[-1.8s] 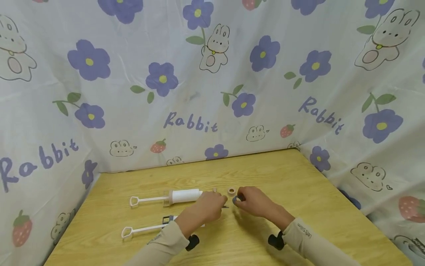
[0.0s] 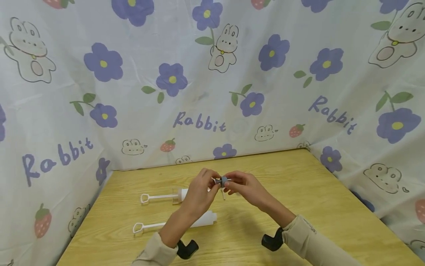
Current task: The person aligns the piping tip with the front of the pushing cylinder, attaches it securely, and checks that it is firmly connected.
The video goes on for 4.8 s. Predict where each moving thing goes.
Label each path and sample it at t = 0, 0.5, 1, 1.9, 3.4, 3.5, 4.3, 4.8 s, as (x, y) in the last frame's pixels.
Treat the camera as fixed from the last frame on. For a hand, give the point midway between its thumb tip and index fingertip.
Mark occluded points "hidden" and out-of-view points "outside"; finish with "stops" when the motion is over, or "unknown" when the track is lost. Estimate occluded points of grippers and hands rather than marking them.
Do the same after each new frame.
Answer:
large white piping syringe with gray collar: (201, 219) (201, 219) (201, 219) (189, 190) (196, 181) (197, 181) (203, 189) (201, 188)
gray coupler ring: (224, 181) (224, 182) (228, 181) (234, 177) (223, 179) (223, 180) (229, 186) (227, 185)
left hand: (215, 182) (217, 181) (210, 195) (195, 189) (206, 181) (206, 181) (210, 188) (209, 187)
right hand: (217, 180) (217, 180) (223, 179) (229, 176) (217, 174) (217, 172) (222, 184) (222, 184)

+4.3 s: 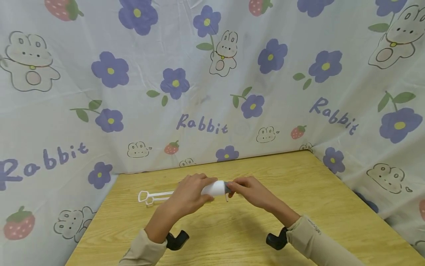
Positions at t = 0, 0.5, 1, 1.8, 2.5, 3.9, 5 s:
large white piping syringe with gray collar: (202, 190) (200, 189) (198, 184) (199, 197) (192, 220) (185, 221) (185, 221)
gray piping tip: hidden hidden (233, 183) (232, 196) (221, 217) stops
gray coupler ring: (227, 187) (226, 186) (224, 182) (223, 196) (213, 218) stops
beige piping tip: (226, 198) (226, 198) (226, 198) (226, 198) (226, 198) hidden (216, 176)
beige coupler ring: (239, 191) (239, 191) (239, 191) (239, 191) (239, 191) (243, 191) (229, 174)
left hand: (209, 188) (209, 187) (207, 185) (207, 198) (197, 219) (221, 188) (209, 176)
right hand: (220, 185) (220, 185) (219, 182) (224, 175) (227, 175) (236, 192) (222, 173)

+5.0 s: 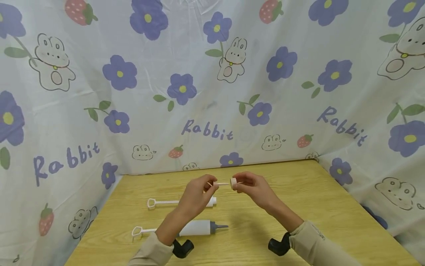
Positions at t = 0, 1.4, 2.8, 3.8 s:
small white piping syringe with beige collar: (196, 202) (196, 202) (192, 183) (203, 188)
left hand: (213, 184) (215, 185) (193, 181) (206, 187)

